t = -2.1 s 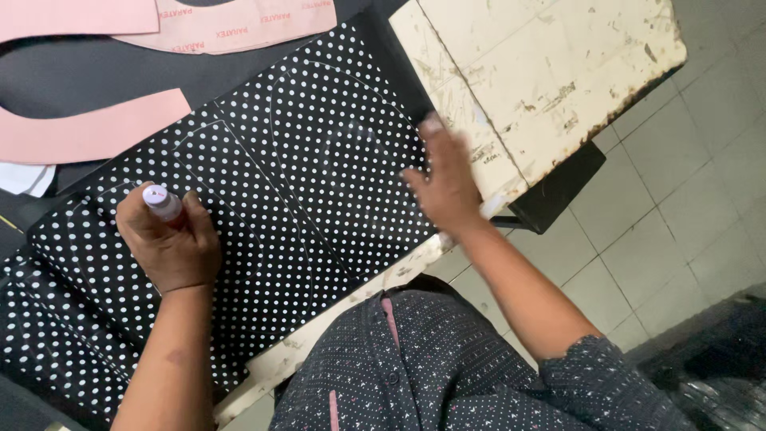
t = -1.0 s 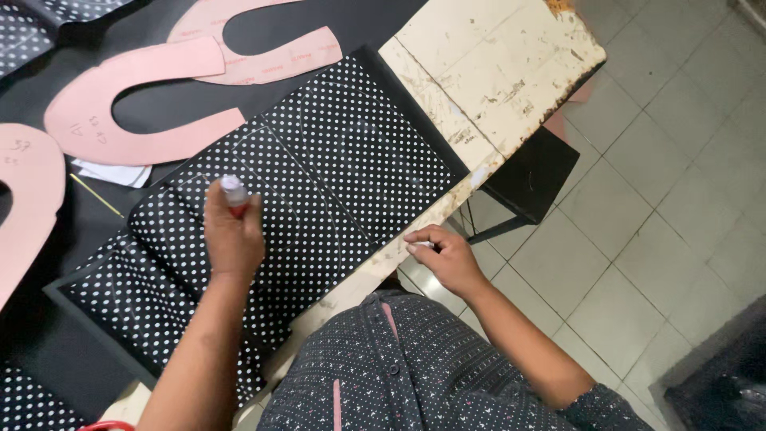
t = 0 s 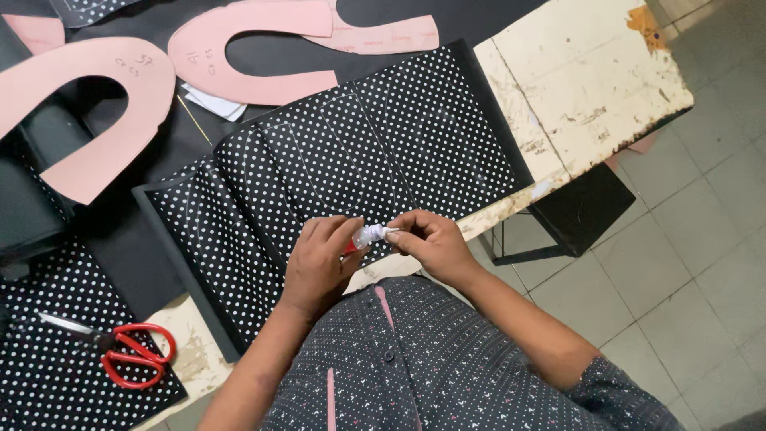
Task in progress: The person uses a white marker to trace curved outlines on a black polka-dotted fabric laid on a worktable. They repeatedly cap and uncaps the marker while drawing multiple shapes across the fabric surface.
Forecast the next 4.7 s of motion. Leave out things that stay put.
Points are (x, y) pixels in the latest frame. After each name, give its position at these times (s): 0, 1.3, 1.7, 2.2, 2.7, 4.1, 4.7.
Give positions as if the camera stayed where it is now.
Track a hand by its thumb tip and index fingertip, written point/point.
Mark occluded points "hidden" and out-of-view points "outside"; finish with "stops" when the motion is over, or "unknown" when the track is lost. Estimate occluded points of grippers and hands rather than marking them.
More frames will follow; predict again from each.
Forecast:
small bottle with red label and white top: (361, 238) (257, 252) (262, 254) (276, 246) (268, 244) (260, 232) (264, 232)
small white wad: (390, 231) (407, 215) (408, 218) (417, 193) (430, 152) (346, 104) (327, 110)
left hand: (362, 250)/(359, 220) (281, 249)/(260, 238) (286, 252)/(267, 239) (296, 244)/(275, 233) (288, 238)/(266, 228) (280, 222)/(254, 214) (285, 221)/(256, 213)
right hand: (391, 236)/(387, 232) (413, 216)/(401, 215) (413, 219)/(404, 219) (423, 202)/(412, 194) (431, 155)/(429, 147) (350, 105)/(342, 106) (335, 115)/(334, 111)

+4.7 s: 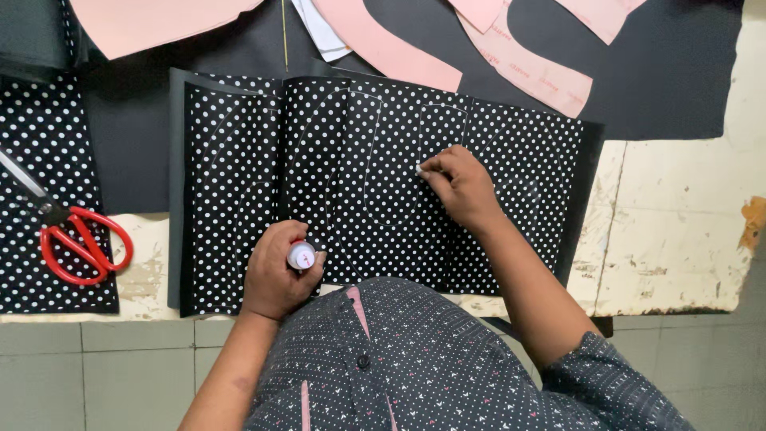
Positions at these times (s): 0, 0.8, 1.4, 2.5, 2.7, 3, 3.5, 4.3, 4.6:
small bottle with red label and white top: (300, 255) (307, 262) (312, 257) (319, 254) (320, 255) (321, 256) stops
small white wad: (421, 170) (421, 175) (444, 198) (429, 166) (425, 157) (430, 172) (450, 175) (435, 157) (431, 153)
left hand: (324, 253)/(302, 232) (330, 260)/(307, 237) (336, 255)/(304, 233) (336, 250)/(306, 227) (336, 251)/(308, 229) (337, 253)/(309, 231) (338, 257)/(310, 233) (339, 256)/(312, 232) (345, 254)/(315, 232)
right hand: (424, 175)/(426, 170) (425, 178)/(427, 178) (449, 198)/(452, 195) (434, 169)/(437, 166) (430, 161)/(432, 158) (436, 174)/(438, 172) (456, 176)/(458, 174) (439, 159)/(439, 156) (436, 158)/(437, 155)

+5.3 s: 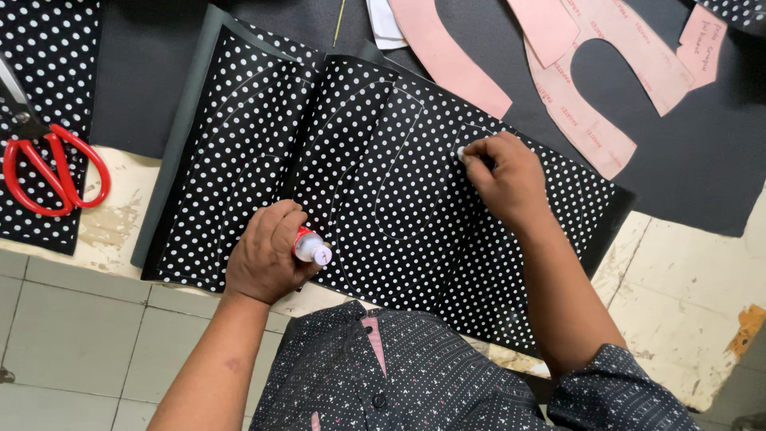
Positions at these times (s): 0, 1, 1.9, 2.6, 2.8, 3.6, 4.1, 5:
small bottle with red label and white top: (308, 244) (310, 244) (310, 240) (313, 236) (313, 234) (316, 230) (318, 231) (321, 234)
small white wad: (462, 153) (454, 136) (467, 137) (464, 126) (472, 129) (447, 193) (444, 183) (464, 190)
left hand: (324, 246)/(301, 214) (329, 246)/(305, 212) (329, 244)/(304, 209) (330, 239)/(304, 205) (330, 236)/(306, 203) (334, 233)/(309, 199) (336, 235)/(310, 201) (339, 237)/(315, 204)
right hand: (469, 158)/(470, 155) (460, 141)/(460, 138) (471, 141)/(471, 138) (470, 129)/(468, 127) (475, 136)/(475, 133) (450, 197)/(452, 193) (447, 188)/(450, 186) (469, 192)/(469, 186)

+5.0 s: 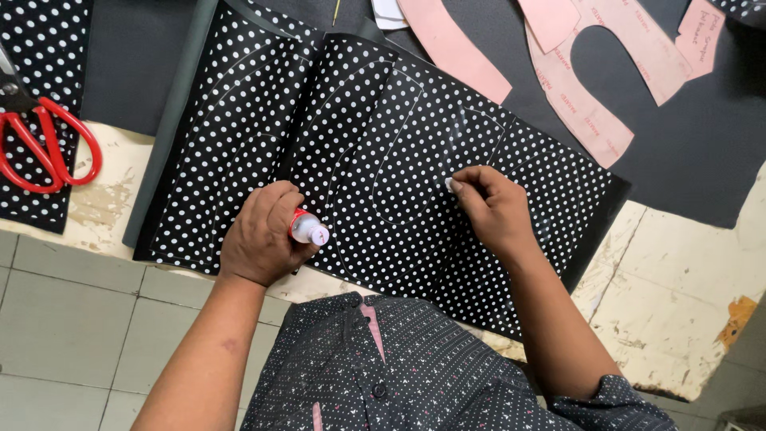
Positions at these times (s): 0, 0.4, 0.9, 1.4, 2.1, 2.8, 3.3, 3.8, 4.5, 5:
small bottle with red label and white top: (304, 226) (306, 227) (309, 233) (311, 236) (312, 237) (312, 238) (314, 238) (313, 237) (304, 225) (338, 229)
small white wad: (450, 184) (437, 171) (440, 187) (440, 213) (429, 202) (443, 201) (433, 210) (444, 187) (455, 253) (460, 251)
left hand: (323, 229)/(297, 195) (324, 232)/(299, 197) (325, 235)/(303, 202) (330, 239)/(305, 205) (328, 241)/(305, 208) (332, 239)/(307, 208) (332, 240)/(308, 208) (328, 240)/(307, 209) (326, 224)/(304, 200) (354, 240)/(343, 208)
right hand: (455, 186)/(455, 180) (441, 174)/(444, 169) (445, 191)/(444, 187) (447, 219)/(450, 212) (436, 207)/(437, 204) (448, 207)/(451, 201) (436, 214)/(440, 210) (449, 188)/(449, 187) (458, 257)/(456, 247) (465, 255)/(460, 246)

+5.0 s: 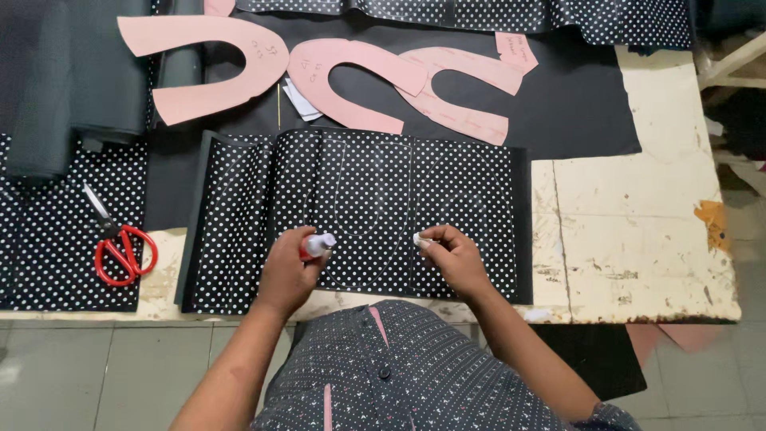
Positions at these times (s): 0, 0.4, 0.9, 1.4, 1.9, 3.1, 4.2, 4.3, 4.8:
small bottle with red label and white top: (314, 247) (334, 244) (317, 260) (259, 292) (265, 293) stops
small white wad: (419, 239) (369, 244) (352, 269) (395, 222) (393, 221) (396, 227) (385, 224) (388, 226) (380, 229)
left hand: (328, 251)/(313, 231) (335, 255)/(332, 224) (313, 261)/(322, 236) (282, 296)/(267, 270) (285, 299)/(269, 272) stops
right hand: (423, 240)/(419, 237) (374, 249)/(369, 241) (352, 270)/(349, 269) (395, 222)/(398, 220) (392, 220)/(393, 219) (396, 226)/(398, 225) (388, 226)/(388, 225) (392, 228)/(393, 227) (386, 230)/(385, 229)

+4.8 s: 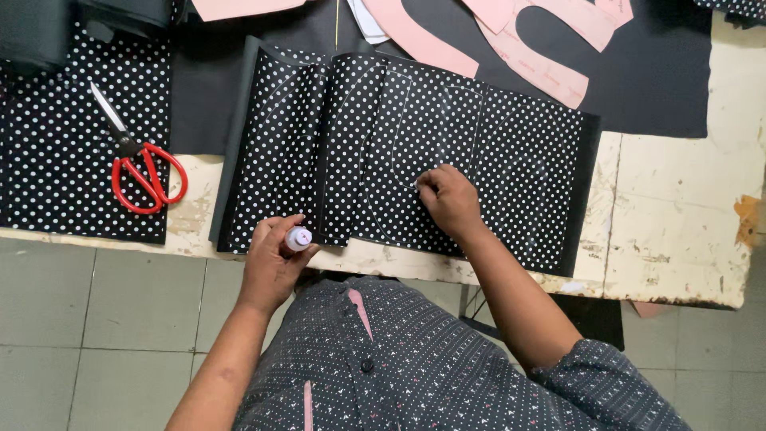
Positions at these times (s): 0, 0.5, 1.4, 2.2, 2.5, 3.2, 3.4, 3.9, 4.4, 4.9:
small bottle with red label and white top: (296, 239) (297, 239) (299, 241) (299, 242) (301, 243) (226, 229) (217, 223) (222, 246) (289, 264) (303, 311)
small white wad: (418, 186) (425, 194) (423, 185) (417, 190) (420, 190) (573, 225) (571, 224) (635, 242) (481, 215) (473, 189)
black polka-dot fabric with traced outlines: (406, 153) (406, 153) (406, 153) (406, 153) (406, 153) (406, 165) (408, 165) (438, 176) (429, 175) (429, 175)
left hand: (316, 249)/(301, 219) (319, 248)/(303, 218) (320, 248)/(304, 217) (321, 251)/(303, 219) (322, 252)/(306, 220) (256, 229)/(229, 209) (248, 226)/(222, 210) (252, 244)/(239, 234) (313, 258)/(283, 239) (326, 303)/(301, 285)
right hand: (424, 188)/(423, 187) (426, 195)/(426, 194) (427, 190)/(427, 189) (418, 191)/(419, 192) (422, 192)/(421, 193) (572, 220)/(577, 219) (573, 221)/(576, 218) (642, 237)/(646, 236) (483, 218)/(484, 215) (477, 191)/(479, 192)

